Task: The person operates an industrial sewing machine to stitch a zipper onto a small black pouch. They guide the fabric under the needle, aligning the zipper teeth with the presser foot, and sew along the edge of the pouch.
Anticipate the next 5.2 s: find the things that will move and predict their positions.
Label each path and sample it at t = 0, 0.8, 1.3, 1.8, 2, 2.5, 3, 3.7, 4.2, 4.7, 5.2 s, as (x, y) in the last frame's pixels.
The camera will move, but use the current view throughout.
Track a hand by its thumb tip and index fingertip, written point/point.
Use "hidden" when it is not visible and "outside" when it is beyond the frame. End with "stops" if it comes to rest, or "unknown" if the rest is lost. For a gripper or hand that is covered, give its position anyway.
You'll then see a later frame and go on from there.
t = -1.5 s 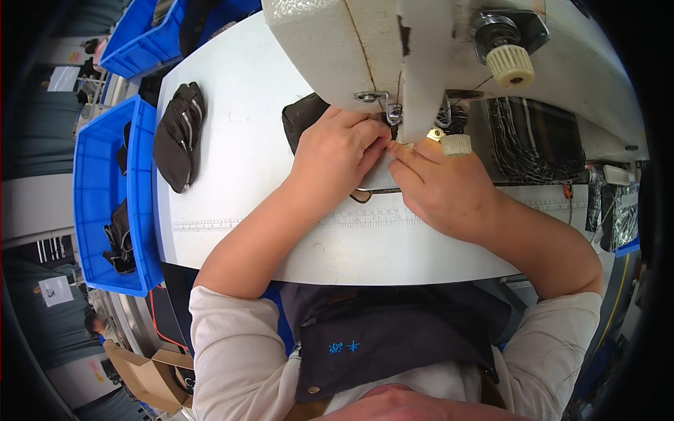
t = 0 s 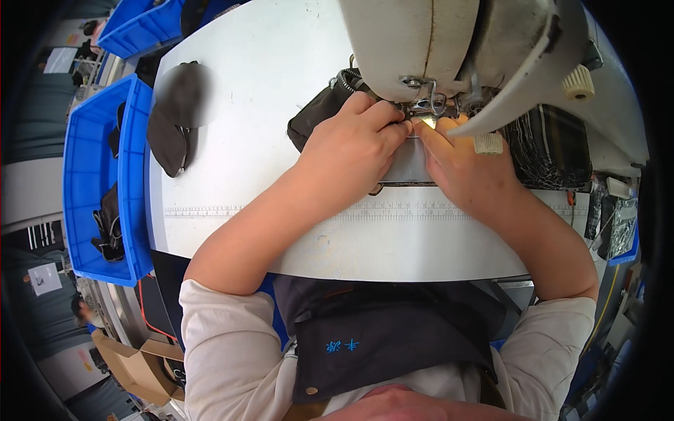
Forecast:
small black zippered pouch: (329, 114) (321, 117) (323, 116) (319, 119) (318, 118) (324, 115) (336, 118) (357, 117) (370, 133) (374, 142) (375, 141)
left hand: (388, 145)/(405, 128) (386, 137)/(394, 126) (399, 133)/(398, 124) (386, 135)/(390, 116) (386, 137)/(389, 119) (390, 141)/(403, 129) (394, 149)/(402, 128) (392, 161)/(401, 130) (375, 189)/(381, 165) (384, 205)/(405, 148) (387, 202)/(405, 147)
right hand: (434, 152)/(424, 127) (429, 158)/(418, 131) (426, 156)/(428, 156) (427, 161)/(427, 160) (427, 161)/(426, 160) (432, 155)/(425, 142) (433, 154)/(423, 133) (435, 160)/(421, 135) (426, 179)/(430, 173) (425, 200)/(423, 193) (425, 191)/(425, 185)

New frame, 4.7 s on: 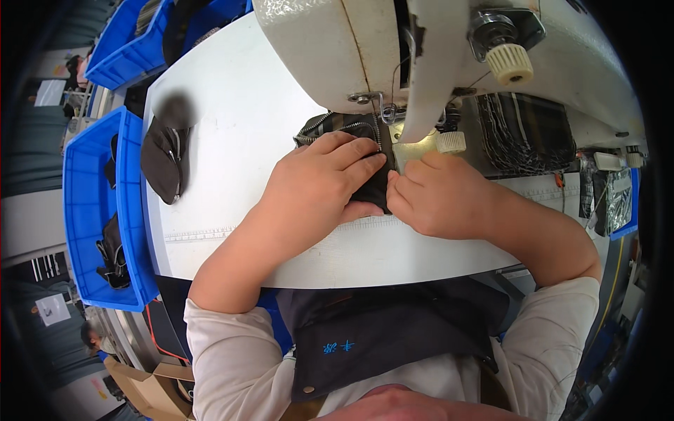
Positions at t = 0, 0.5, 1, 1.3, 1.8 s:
small black zippered pouch: (353, 153) (355, 151) (354, 139) (352, 131) (352, 123)
left hand: (370, 212)/(383, 155) (372, 208)/(383, 153) (374, 188)/(379, 132) (373, 176)/(371, 121) (372, 169)/(368, 114)
right hand: (410, 202)/(407, 195) (409, 194)/(408, 188) (412, 179)/(401, 167) (415, 178)/(395, 155) (417, 174)/(394, 148)

